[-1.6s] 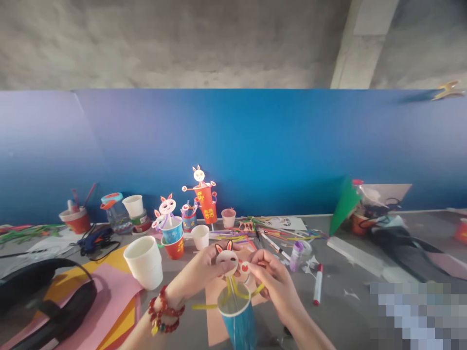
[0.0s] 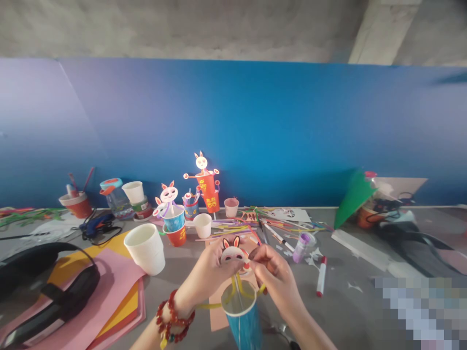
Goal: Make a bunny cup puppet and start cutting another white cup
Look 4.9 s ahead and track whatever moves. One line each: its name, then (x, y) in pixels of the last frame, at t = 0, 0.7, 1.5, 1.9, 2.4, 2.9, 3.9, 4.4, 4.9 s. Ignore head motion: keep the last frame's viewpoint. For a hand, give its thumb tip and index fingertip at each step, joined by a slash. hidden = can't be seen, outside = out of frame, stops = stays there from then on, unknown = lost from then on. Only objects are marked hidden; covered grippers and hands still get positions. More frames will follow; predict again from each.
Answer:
blue paper cup bunny puppet: (240, 303) (236, 293) (240, 296) (239, 294) (238, 296) (240, 299) (240, 302) (244, 306) (249, 306)
left hand: (245, 259)/(247, 246) (237, 250)/(232, 241) (244, 253)/(239, 246) (239, 248)/(233, 240) (236, 246)/(229, 240) (238, 249)/(230, 242) (243, 259)/(240, 249) (245, 264)/(245, 253) (249, 264)/(249, 258)
right hand: (248, 260)/(256, 268) (255, 267)/(260, 267) (249, 263)/(248, 265) (253, 262)/(252, 260) (259, 271)/(255, 274) (257, 269)/(253, 272) (250, 268)/(246, 269) (252, 269)/(253, 277) (256, 262)/(257, 272)

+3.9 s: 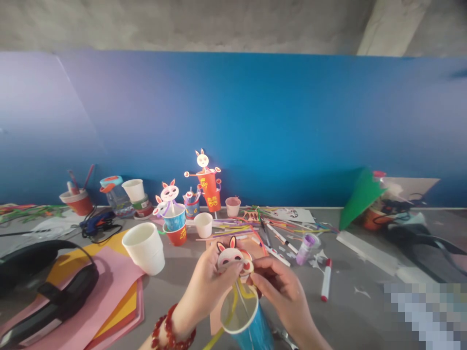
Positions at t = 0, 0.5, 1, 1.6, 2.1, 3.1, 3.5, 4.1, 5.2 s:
blue paper cup bunny puppet: (242, 308) (246, 312) (251, 312) (250, 317) (251, 314) (254, 289) (245, 281) (234, 275) (235, 280)
left hand: (245, 261)/(242, 251) (247, 267)/(247, 256) (251, 267)/(251, 261) (257, 268)/(252, 261) (254, 264)/(251, 260) (237, 277)/(245, 257) (228, 283)/(235, 269) (213, 270)/(216, 260) (220, 259)/(222, 253)
right hand: (252, 272)/(248, 272) (254, 273)/(255, 281) (259, 265)/(259, 275) (257, 268)/(260, 281) (261, 265)/(261, 277) (278, 255)/(277, 257) (269, 257)/(266, 252) (236, 285)/(242, 248) (236, 304)/(240, 253)

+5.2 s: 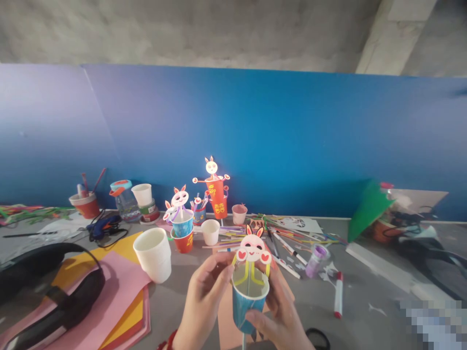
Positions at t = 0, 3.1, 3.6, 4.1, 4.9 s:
blue paper cup bunny puppet: (250, 289) (272, 294) (272, 295) (261, 305) (243, 292)
left hand: (233, 267)/(235, 260) (287, 330)/(290, 337) (284, 328)/(287, 336) (251, 280)/(248, 288) (230, 261)/(228, 271)

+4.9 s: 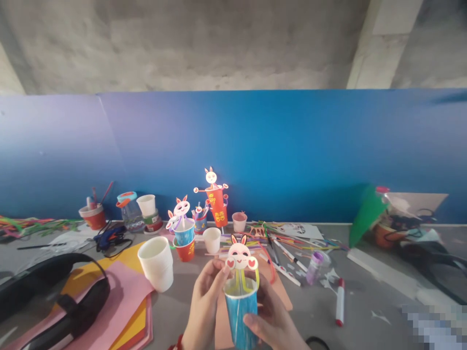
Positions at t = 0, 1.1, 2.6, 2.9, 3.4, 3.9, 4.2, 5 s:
blue paper cup bunny puppet: (242, 297) (241, 301) (264, 323) stops
left hand: (229, 266)/(227, 276) (228, 268)/(225, 275) (256, 283)/(253, 288) (258, 281)/(255, 286) (259, 285)/(259, 291) (257, 287)/(259, 292) (256, 287)/(260, 292) (257, 283)/(255, 290)
right hand: (248, 318)/(243, 274) (248, 321)/(241, 275) (263, 277)/(257, 272) (265, 277)/(260, 277) (267, 277)/(269, 288) (265, 276)/(269, 289) (266, 277)/(272, 292) (266, 275)/(269, 290)

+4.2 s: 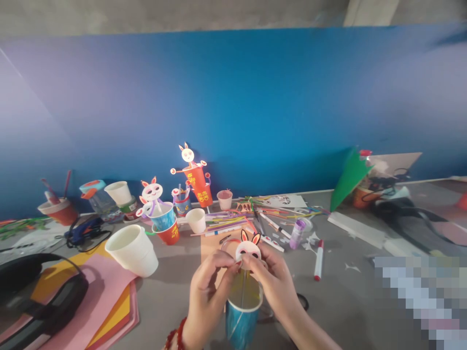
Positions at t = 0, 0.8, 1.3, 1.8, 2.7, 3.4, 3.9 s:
right hand: (244, 255)/(251, 268) (244, 253)/(248, 266) (244, 255)/(240, 258) (243, 253)/(240, 258) (238, 259)/(236, 256) (242, 260)/(242, 262) (242, 257)/(241, 260)

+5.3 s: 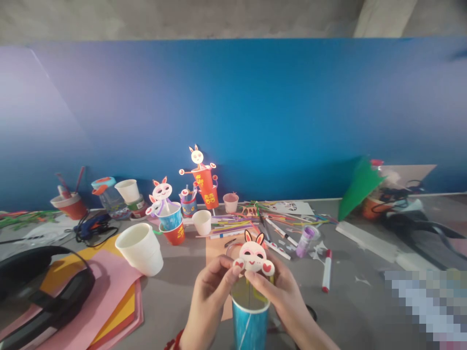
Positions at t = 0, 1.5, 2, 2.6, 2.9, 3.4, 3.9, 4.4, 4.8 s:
blue paper cup bunny puppet: (251, 301) (251, 307) (245, 307) (246, 304) (245, 304) (244, 305) (243, 298) (242, 297) (238, 290)
left hand: (240, 266)/(240, 275) (230, 265)/(238, 253) (231, 262)/(231, 277) (229, 265)/(228, 279) (228, 264)/(229, 280) (232, 264)/(230, 277) (230, 265)/(231, 275) (229, 262)/(230, 277) (225, 259)/(226, 268)
right hand: (246, 269)/(242, 257) (249, 272)/(248, 263) (247, 274)/(246, 268) (248, 273)/(247, 263) (246, 274)/(246, 264) (246, 273)/(245, 266) (253, 259)/(253, 270) (254, 256)/(254, 270) (255, 254)/(245, 253)

